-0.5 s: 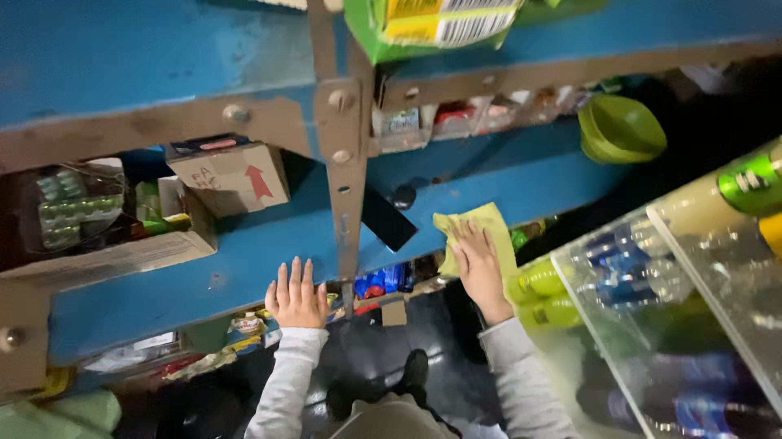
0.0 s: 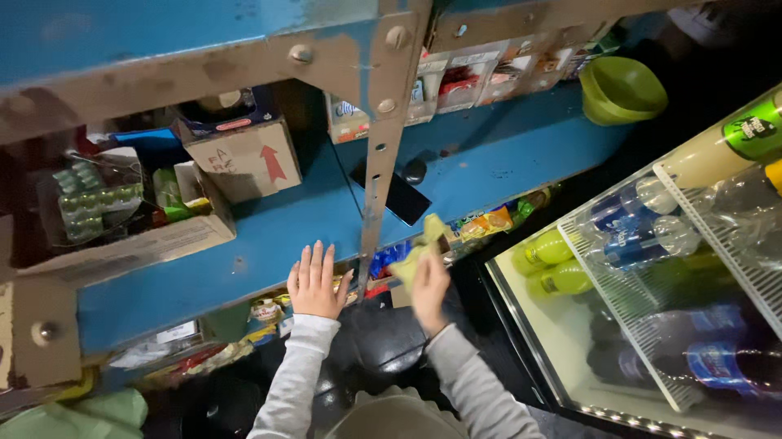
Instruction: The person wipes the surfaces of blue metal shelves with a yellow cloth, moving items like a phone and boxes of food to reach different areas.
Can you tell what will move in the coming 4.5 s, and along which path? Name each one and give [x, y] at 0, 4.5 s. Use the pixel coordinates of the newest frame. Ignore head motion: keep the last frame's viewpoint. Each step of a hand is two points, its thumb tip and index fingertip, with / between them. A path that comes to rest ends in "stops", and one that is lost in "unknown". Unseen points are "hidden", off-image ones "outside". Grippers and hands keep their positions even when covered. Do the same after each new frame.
yellow cloth: [419, 252] outside
right hand: [422, 257]/[424, 244] [671, 30]/outside

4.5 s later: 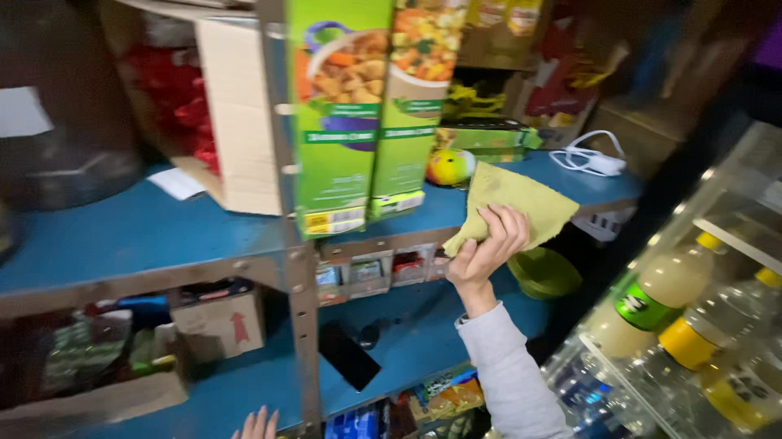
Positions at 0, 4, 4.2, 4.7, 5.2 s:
yellow cloth: [513, 207] [448, 325] stops
black smartphone: [348, 355] [348, 355] [348, 355] [348, 355] [330, 353]
right hand: [472, 244]/[481, 209] [442, 331]/[442, 316] [441, 315]/[450, 292] [384, 327]/[388, 313] [317, 370]/[340, 324]

